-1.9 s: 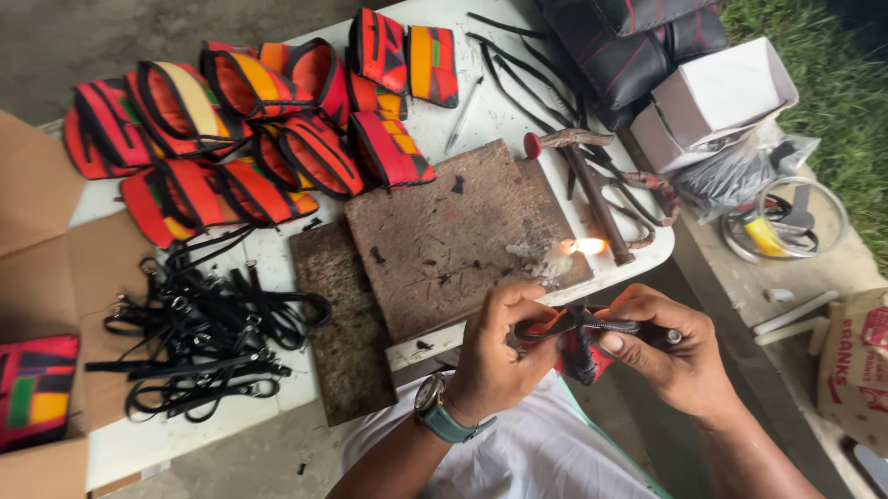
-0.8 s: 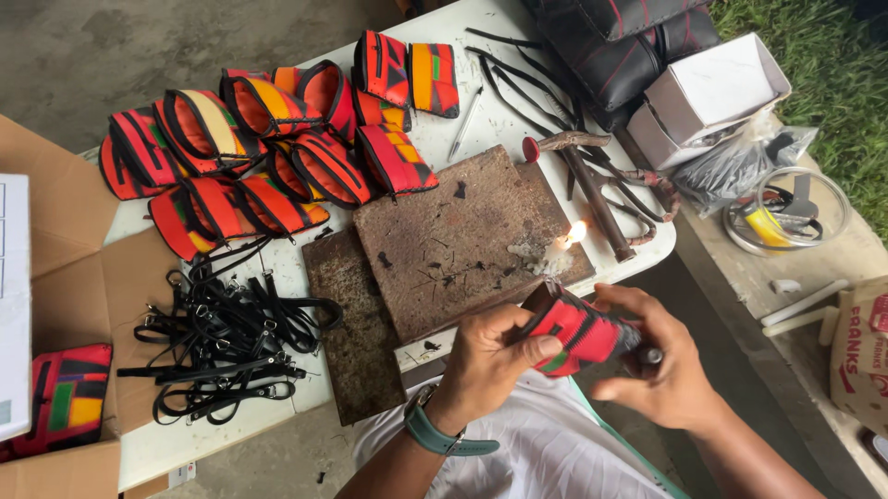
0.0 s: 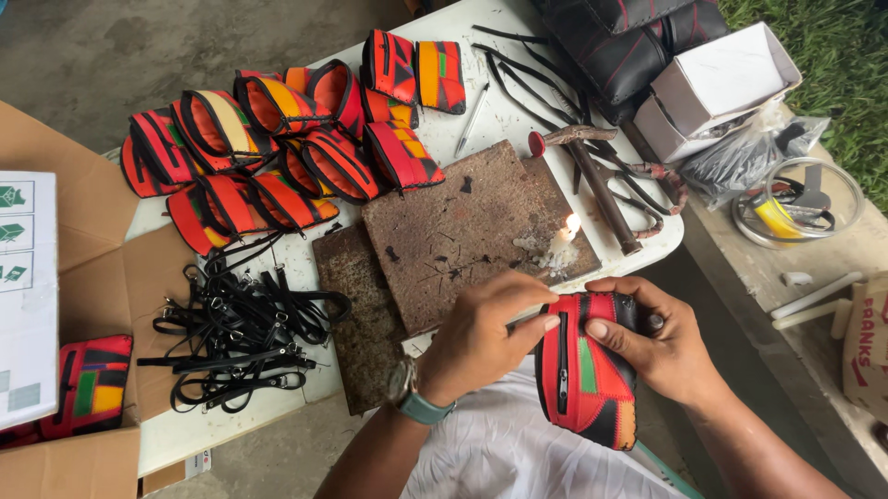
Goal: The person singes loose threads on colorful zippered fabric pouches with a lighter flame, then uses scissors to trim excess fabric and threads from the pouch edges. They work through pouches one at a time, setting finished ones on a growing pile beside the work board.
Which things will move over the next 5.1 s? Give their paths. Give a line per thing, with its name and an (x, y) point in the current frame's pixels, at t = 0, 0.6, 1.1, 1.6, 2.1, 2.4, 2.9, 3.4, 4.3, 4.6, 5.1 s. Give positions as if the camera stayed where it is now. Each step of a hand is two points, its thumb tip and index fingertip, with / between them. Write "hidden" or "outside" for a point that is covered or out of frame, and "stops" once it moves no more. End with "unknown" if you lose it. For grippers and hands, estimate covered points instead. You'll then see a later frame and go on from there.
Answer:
red and black patchwork zippered pouch: (587, 366) (586, 347) (592, 335) (582, 284) (571, 234) (567, 218) (567, 218) (580, 225) (476, 346) (459, 354) (386, 364)
small dark thread snips: (652, 322) (657, 305) (650, 291) (615, 223) hidden hidden hidden hidden (544, 364) (528, 379) (516, 374)
left hand: (555, 321)/(553, 293) (540, 299)/(529, 292) (573, 299)/(577, 284) (536, 241)/(539, 245) (506, 200)/(514, 211) (502, 190)/(508, 202) (501, 193)/(508, 204) (514, 203)/(521, 208) (435, 386)/(437, 372) (416, 389)/(419, 374) (351, 364)/(328, 329)
right hand: (592, 326)/(591, 292) (595, 304)/(598, 269) (587, 309)/(587, 280) (568, 248)/(566, 238) (547, 197)/(543, 197) (538, 182)/(534, 191) (534, 180)/(530, 192) (546, 192)/(537, 193) (498, 384)/(486, 335) (499, 386)/(469, 344) (453, 410)/(455, 337)

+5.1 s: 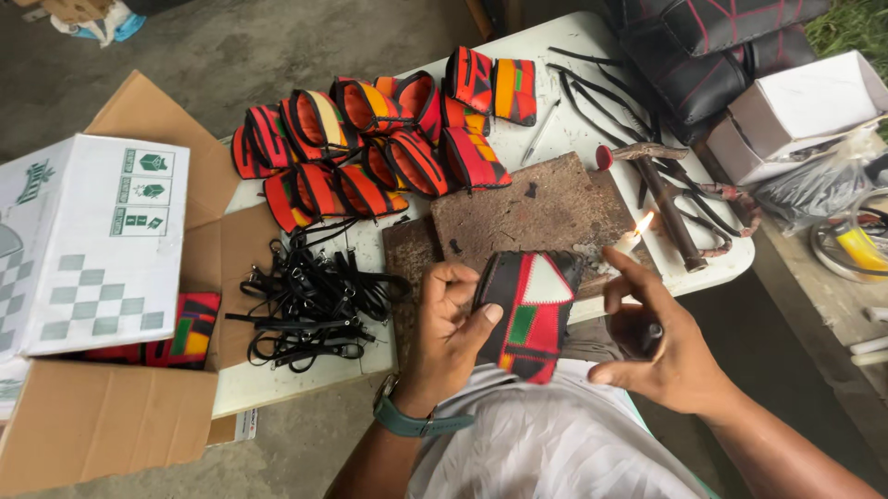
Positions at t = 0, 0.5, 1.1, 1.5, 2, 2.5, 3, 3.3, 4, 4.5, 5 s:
red and black patchwork zippered pouch: (527, 313) (500, 336) (480, 307) (485, 303) (484, 350) (586, 307) (638, 229) (626, 213) (619, 211) (620, 211) (611, 263)
small dark thread snips: (649, 334) (582, 331) (523, 276) (536, 304) (558, 350) (665, 305) (718, 220) (700, 199) (691, 195) hidden hidden
left hand: (496, 311)/(478, 279) (479, 335)/(480, 307) (468, 297)/(464, 292) (478, 281)/(465, 280) (460, 329)/(455, 322) (571, 272)/(568, 264) (620, 192)/(617, 186) (608, 179)/(602, 174) (600, 181)/(594, 174) (601, 195)/(599, 186) (594, 282)/(606, 266)
right hand: (583, 364)/(588, 298) (526, 347)/(532, 324) (489, 301)/(501, 293) (496, 287)/(515, 284) (505, 358)/(521, 341) (604, 322)/(621, 302) (664, 223)/(671, 217) (652, 205)/(657, 197) (644, 201)/(650, 194) (692, 167)/(673, 176) (728, 200)/(701, 169)

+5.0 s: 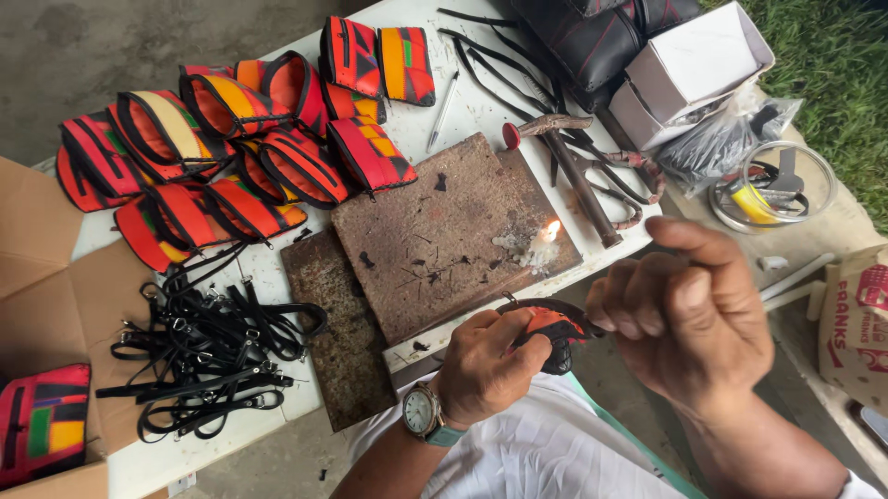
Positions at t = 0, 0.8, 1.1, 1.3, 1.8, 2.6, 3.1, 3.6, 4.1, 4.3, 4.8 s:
red and black patchwork zippered pouch: (549, 330) (539, 340) (538, 334) (534, 339) (526, 353) (535, 389) (566, 329) (555, 354) (556, 339) (560, 303) (571, 278)
left hand: (532, 351)/(546, 342) (534, 361)/(543, 360) (531, 357)/(542, 350) (524, 355)/(532, 352) (509, 366)/(521, 363) (521, 371)/(525, 370) (545, 331)/(553, 323) (540, 346)/(547, 343) (534, 299)/(534, 293) (531, 271)/(533, 265) (538, 258)/(543, 252)
right hand: (696, 291)/(656, 245) (586, 347)/(565, 336) (573, 336)/(574, 336) (567, 327)/(560, 327) (563, 356)/(548, 341) (556, 383)/(551, 352) (607, 309)/(594, 283) (566, 329)/(567, 317) (564, 293)/(565, 281) (590, 256)/(592, 250) (595, 277)/(593, 249)

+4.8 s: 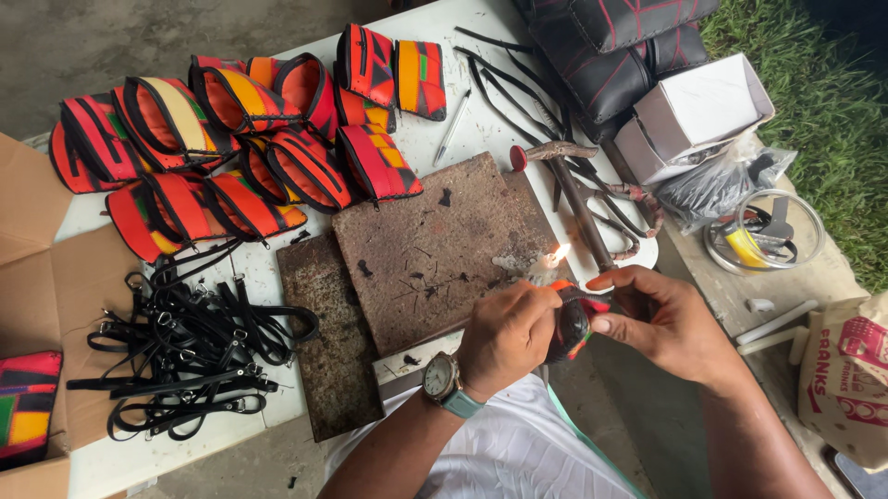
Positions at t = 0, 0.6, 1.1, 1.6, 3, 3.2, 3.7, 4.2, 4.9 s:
red and black patchwork zippered pouch: (576, 323) (588, 305) (583, 299) (583, 298) (583, 299) (583, 299) (509, 359) (457, 421) outside
left hand: (547, 302)/(552, 298) (565, 287)/(553, 280) (564, 285)/(551, 279) (563, 285)/(550, 279) (562, 287)/(549, 278) (563, 286)/(549, 277) (501, 388)/(506, 391) (458, 432)/(450, 449) outside
right hand: (598, 322)/(597, 293) (599, 266)/(598, 255) (595, 262)/(593, 249) (591, 261)/(590, 249) (593, 263)/(589, 251) (592, 263)/(589, 251) (678, 304)/(637, 271) (550, 377)/(517, 362) outside/(527, 480)

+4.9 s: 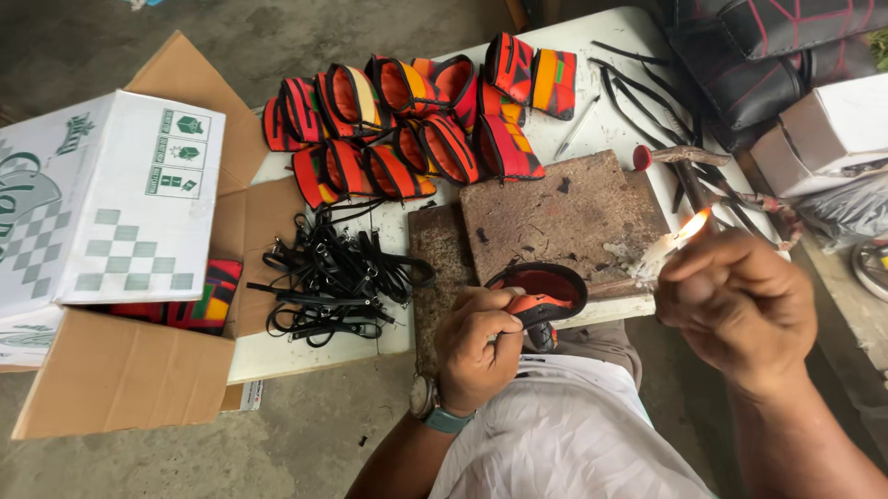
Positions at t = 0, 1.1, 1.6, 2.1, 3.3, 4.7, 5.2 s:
red and black patchwork zippered pouch: (538, 299) (535, 350) (551, 300) (557, 285) (728, 264) (700, 243) (693, 290)
left hand: (519, 311)/(511, 316) (502, 346)/(523, 328) (537, 277)/(549, 277) (549, 296)/(559, 282) (696, 212)/(681, 214) (678, 194)/(666, 196) (668, 256)/(656, 211)
right hand: (689, 287)/(673, 265) (540, 307)/(547, 320) (571, 307)/(565, 279) (579, 280)/(566, 263) (718, 226)/(699, 235) (700, 207)/(679, 214) (694, 274)/(668, 270)

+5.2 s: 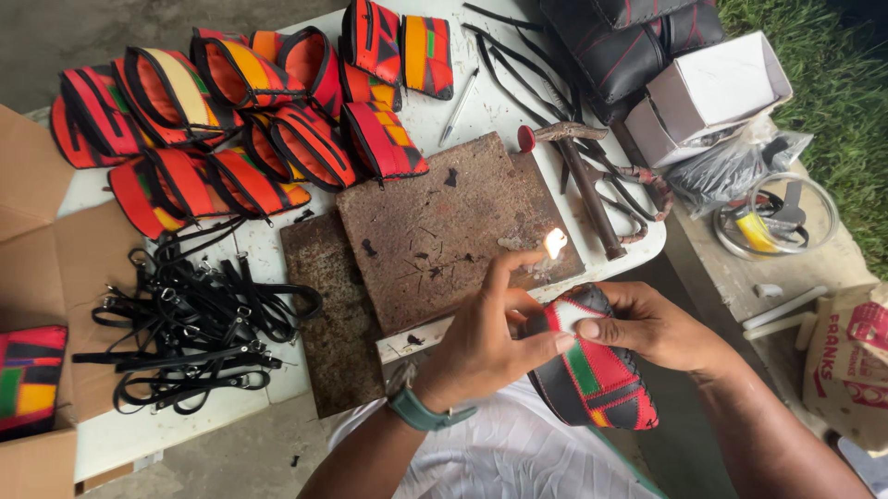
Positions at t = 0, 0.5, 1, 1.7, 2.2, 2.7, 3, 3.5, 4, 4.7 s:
red and black patchwork zippered pouch: (588, 360) (551, 415) (548, 419) (542, 431) (564, 438) (484, 450) (456, 442) (444, 396) (420, 368) (433, 374)
left hand: (558, 336)/(541, 276) (498, 423)/(483, 356) (506, 410)/(497, 383) (499, 424)/(494, 380) (562, 436)/(576, 404) (482, 468)/(461, 434) (447, 456)/(428, 434) (408, 400)/(404, 376) (394, 384)/(374, 373) (402, 394)/(386, 385)
right hand: (588, 331)/(562, 320) (598, 442)/(576, 389) (607, 423)/(580, 390) (579, 412)/(556, 397) (578, 420)/(554, 397) (525, 422)/(534, 357) (492, 441)/(507, 434) (490, 428)/(532, 375) (451, 378)/(468, 329) (485, 305)/(417, 313)

